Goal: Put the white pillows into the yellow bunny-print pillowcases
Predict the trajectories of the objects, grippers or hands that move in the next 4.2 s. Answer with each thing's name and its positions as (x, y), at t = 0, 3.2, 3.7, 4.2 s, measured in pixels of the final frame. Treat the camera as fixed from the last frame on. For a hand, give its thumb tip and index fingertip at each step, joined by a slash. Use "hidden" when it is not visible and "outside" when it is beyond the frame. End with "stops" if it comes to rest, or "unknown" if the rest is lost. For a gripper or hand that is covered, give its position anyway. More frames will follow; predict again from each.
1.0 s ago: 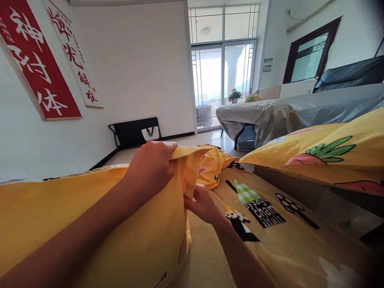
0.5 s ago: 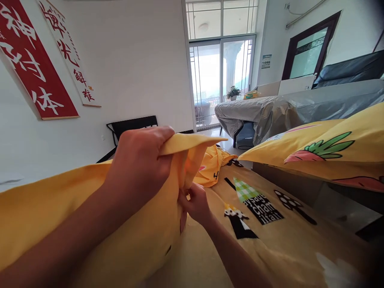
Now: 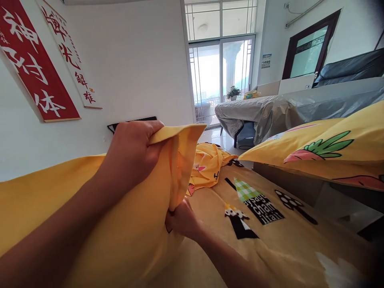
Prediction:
yellow bunny-print pillowcase: (105, 220) (41, 238) (34, 248) (50, 257)
right hand: (169, 215)/(171, 225) (135, 253)/(141, 242) (156, 259)/(160, 256) (177, 249)/(171, 250)

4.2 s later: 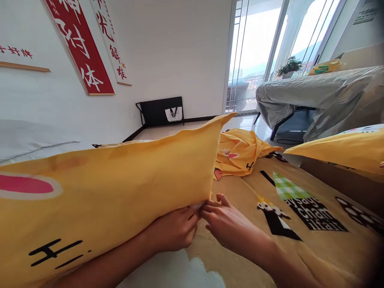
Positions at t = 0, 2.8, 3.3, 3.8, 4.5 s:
yellow bunny-print pillowcase: (108, 200) (120, 177) (124, 167) (120, 171) (126, 172)
right hand: (208, 224)/(202, 223) (200, 192)/(197, 176) (206, 182)/(204, 179) (210, 185)/(211, 183) (213, 192)/(209, 190)

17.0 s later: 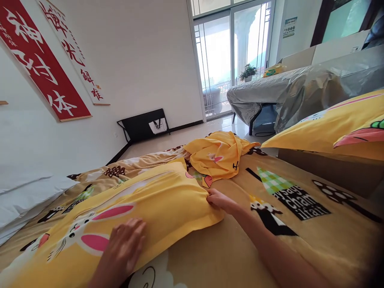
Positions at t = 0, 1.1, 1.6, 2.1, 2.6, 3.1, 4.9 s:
yellow bunny-print pillowcase: (123, 218) (126, 221) (129, 220) (127, 227) (129, 227) (135, 219) (117, 214)
white pillow: hidden (129, 198) (130, 196) (130, 201) (132, 202) (138, 195) (155, 252)
left hand: (140, 238)/(148, 225) (208, 241)/(204, 245) (205, 249)/(199, 259) (210, 273)/(199, 277) (209, 281)/(201, 283) (153, 212)/(154, 204) (225, 228)/(227, 221)
right hand: (208, 204)/(202, 203) (204, 206)/(205, 205) (196, 198)/(194, 201) (206, 205)/(205, 203) (200, 211)/(200, 212) (204, 204)/(211, 205) unknown

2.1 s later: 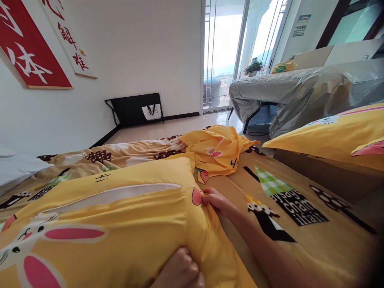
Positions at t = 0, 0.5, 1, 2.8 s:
yellow bunny-print pillowcase: (108, 226) (110, 226) (118, 221) (94, 217)
white pillow: (114, 195) (116, 196) (125, 190) (142, 265)
left hand: (201, 276)/(190, 282) (200, 284)/(191, 287) (142, 212)/(145, 202) (228, 236)/(229, 226)
right hand: (202, 203)/(201, 201) (196, 210)/(196, 212) (201, 203)/(209, 205) unknown

